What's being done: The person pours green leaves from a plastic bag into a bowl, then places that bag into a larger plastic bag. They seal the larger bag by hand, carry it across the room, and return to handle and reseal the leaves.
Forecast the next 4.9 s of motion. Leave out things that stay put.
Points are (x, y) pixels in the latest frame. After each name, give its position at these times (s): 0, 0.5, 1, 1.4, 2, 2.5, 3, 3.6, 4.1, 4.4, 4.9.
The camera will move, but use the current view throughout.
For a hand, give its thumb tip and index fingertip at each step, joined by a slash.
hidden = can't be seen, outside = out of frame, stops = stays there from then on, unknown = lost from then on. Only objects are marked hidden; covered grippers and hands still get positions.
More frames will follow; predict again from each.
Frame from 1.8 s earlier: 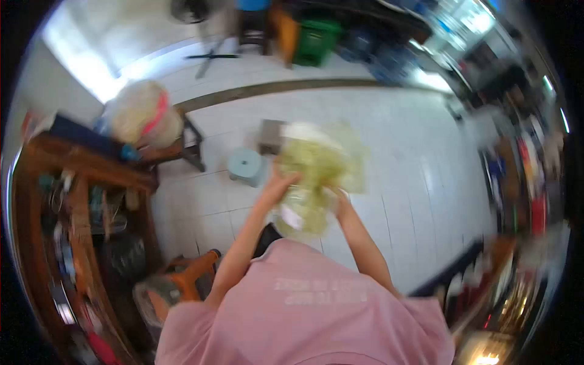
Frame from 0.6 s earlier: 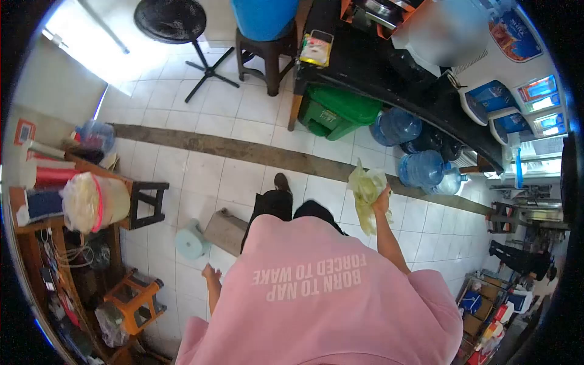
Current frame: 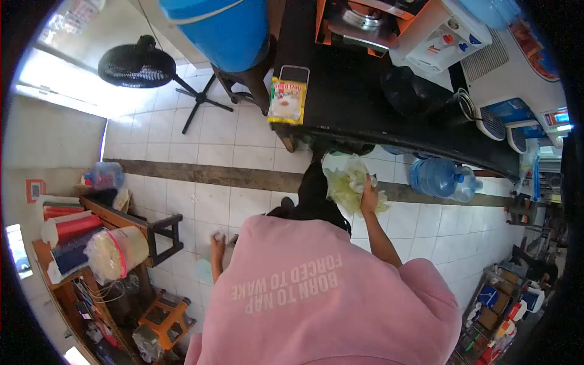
left hand: (223, 234)/(217, 230) (232, 244)/(225, 243) (278, 188)/(272, 176) (241, 224)/(251, 214) (262, 363)/(260, 348) outside outside outside outside outside (128, 361)/(127, 358)
right hand: (367, 191)/(368, 173) (342, 140)/(350, 134) (343, 144)/(352, 138) (246, 267)/(228, 235) outside outside outside outside outside outside (148, 347)/(148, 345)

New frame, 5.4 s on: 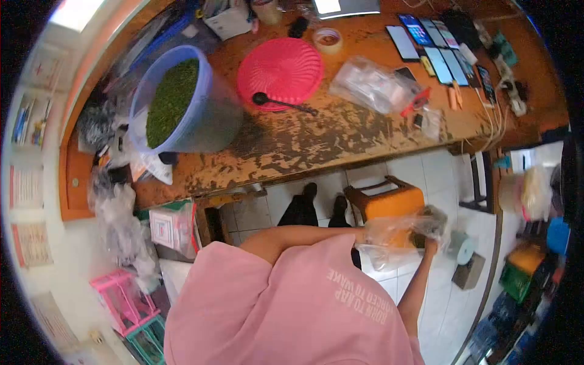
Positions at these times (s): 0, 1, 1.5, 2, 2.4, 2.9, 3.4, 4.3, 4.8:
plastic bag of green leaves: (427, 227) (404, 240) (375, 62) (324, 91) (309, 111) (284, 84) (300, 109) (315, 121) (317, 125)
large clear plastic bag: (397, 239) (387, 214) (311, 150) (310, 85) stops
left hand: (366, 246)/(376, 238) (380, 179)/(382, 176) (258, 120)/(252, 116) (244, 97)/(225, 94) (284, 96)/(283, 96) (262, 80)/(265, 77) (310, 132)/(311, 133) (302, 140)/(304, 137) (310, 151)/(307, 145)
right hand: (429, 233)/(433, 237) (406, 242)/(412, 222) (417, 74)/(404, 55) (342, 95)/(341, 84) (326, 87)/(317, 74) (305, 63)/(295, 60) (316, 135)/(308, 118) (330, 144)/(320, 138) (332, 147)/(336, 146)

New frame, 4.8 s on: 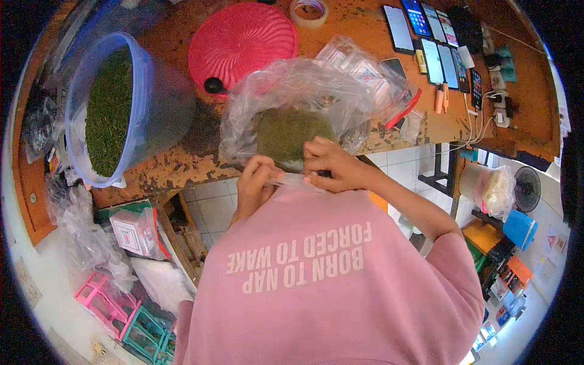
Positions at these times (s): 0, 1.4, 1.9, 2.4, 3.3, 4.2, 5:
plastic bag of green leaves: (291, 143) (298, 146) (300, 153) (298, 150) (291, 145) (290, 142) (301, 163)
left hand: (281, 177)/(279, 174) (296, 179)/(304, 174) (293, 184)/(292, 180) (297, 179)/(286, 173) (275, 154)/(266, 152) (251, 135)/(247, 142) (237, 169)/(225, 170)
right hand: (309, 179)/(313, 176) (331, 175)/(324, 172) (323, 162)/(330, 153) (313, 175)/(320, 169) (312, 146)/(324, 142) (326, 121)/(325, 125) (380, 126)/(383, 136)

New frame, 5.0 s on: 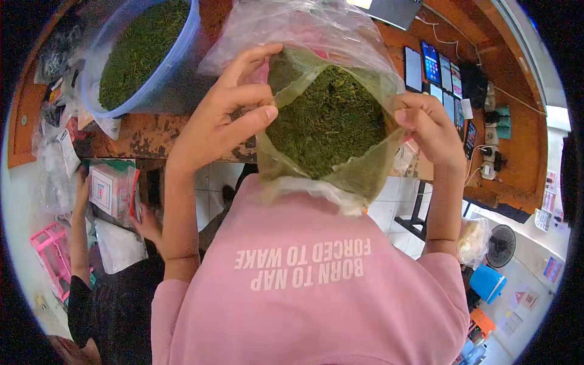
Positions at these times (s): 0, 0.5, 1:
plastic bag of green leaves: (327, 128) (246, 93) (105, 41)
left hand: (272, 113)/(255, 116) (119, 64)/(143, 61) (101, 93)/(76, 76)
right hand: (395, 116)/(394, 128) outside unknown

